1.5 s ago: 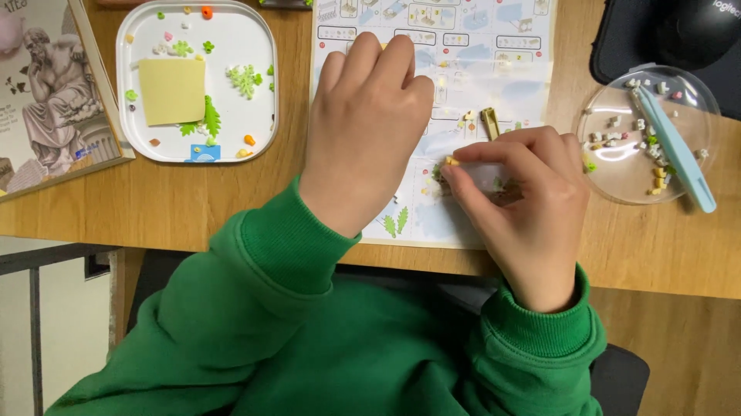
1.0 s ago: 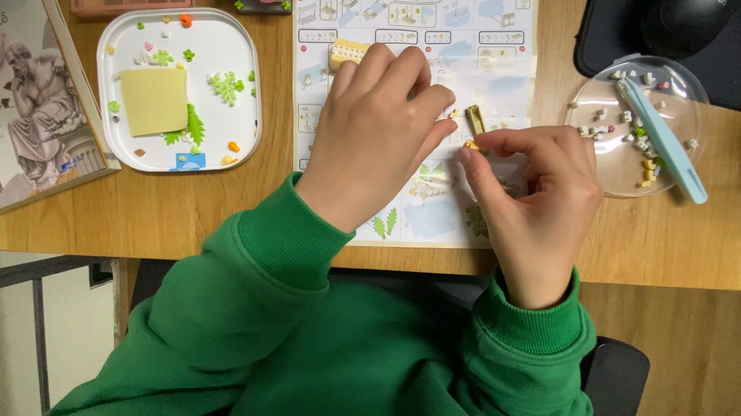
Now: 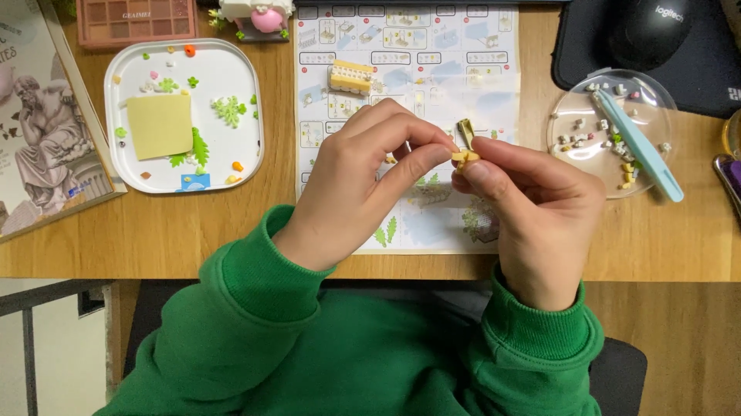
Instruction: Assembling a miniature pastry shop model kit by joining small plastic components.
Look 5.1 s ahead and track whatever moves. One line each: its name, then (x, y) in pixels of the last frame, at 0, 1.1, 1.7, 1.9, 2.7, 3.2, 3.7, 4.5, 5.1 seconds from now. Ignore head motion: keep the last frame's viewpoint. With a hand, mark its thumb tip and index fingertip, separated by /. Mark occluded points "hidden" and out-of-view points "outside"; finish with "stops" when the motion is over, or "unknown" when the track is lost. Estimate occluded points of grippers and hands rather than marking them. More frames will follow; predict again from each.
small yellow brick assembly: (467, 159) (458, 183) (449, 186) (428, 177) (418, 171) (418, 171) (418, 171) (442, 182) (442, 182)
pale yellow rounded tile: (459, 155) (458, 180) (448, 183) (429, 166) (417, 163) (417, 163) (417, 163) (435, 177) (439, 177)
tiny white plastic piece: hidden hidden (382, 130) (382, 130) (382, 130) (376, 129) (457, 159) (445, 173) hidden
left hand: (446, 152)/(448, 153) (436, 175)/(444, 169) (430, 173)/(429, 178) (408, 159)/(409, 161) (355, 147)/(358, 140) (354, 143)/(356, 145) (404, 170)/(406, 154) (431, 197)/(436, 161) (426, 192)/(435, 166)
right hand: (471, 165)/(479, 142) (457, 183)/(498, 161) (447, 185)/(493, 174) (440, 182)/(465, 156) (419, 174)/(425, 142) (387, 121)/(387, 117) (474, 153)/(473, 155) (473, 176)/(461, 171) (468, 173)/(457, 166)

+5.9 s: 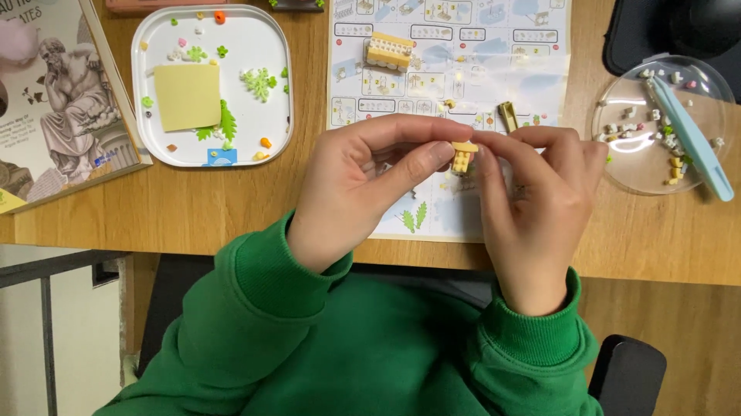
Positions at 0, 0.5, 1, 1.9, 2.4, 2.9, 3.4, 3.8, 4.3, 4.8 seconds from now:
small yellow brick assembly: (462, 158) (460, 159) (460, 180) (428, 213) (441, 187) (454, 200) (458, 198) (462, 202) (441, 206) (438, 216)
pale yellow rounded tile: (464, 147) (464, 149) (460, 177) (428, 211) (441, 185) (454, 198) (461, 192) (462, 193) (441, 204) (438, 215)
left hand: (447, 151)/(464, 134) (445, 150)/(462, 136) (442, 179)/(456, 158) (416, 204)/(414, 207) (427, 192)/(423, 190) (441, 190)/(437, 184) (447, 186)/(438, 182) (438, 193)/(444, 184) (429, 210)/(421, 200) (423, 219)/(420, 211)
right hand: (487, 143)/(480, 132) (450, 170)/(465, 153) (464, 183)/(464, 172) (435, 219)/(445, 214) (450, 194)/(459, 178) (461, 204)/(472, 198) (464, 212)/(472, 197) (477, 200)/(472, 199) (452, 208)/(459, 201) (453, 214)/(457, 208)

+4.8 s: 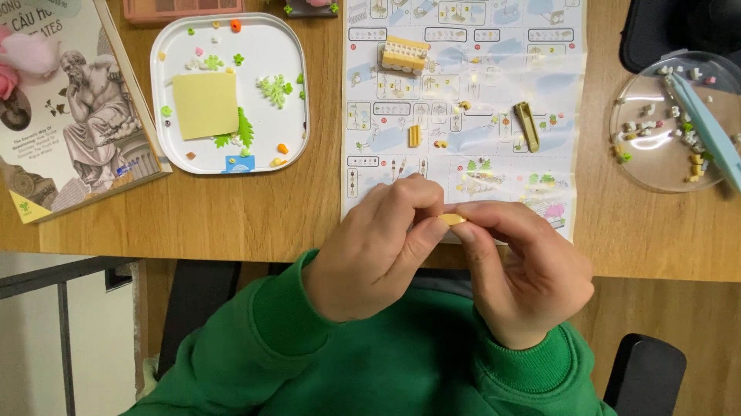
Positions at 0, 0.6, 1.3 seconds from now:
small yellow brick assembly: (452, 220) (443, 233) (430, 236)
pale yellow rounded tile: (452, 218) (443, 232) (430, 236)
left hand: (437, 223)/(433, 216) (429, 238)/(430, 223) (410, 224)/(414, 236)
right hand: (467, 217)/(470, 212) (456, 237)/(462, 227) (435, 242)/(447, 232)

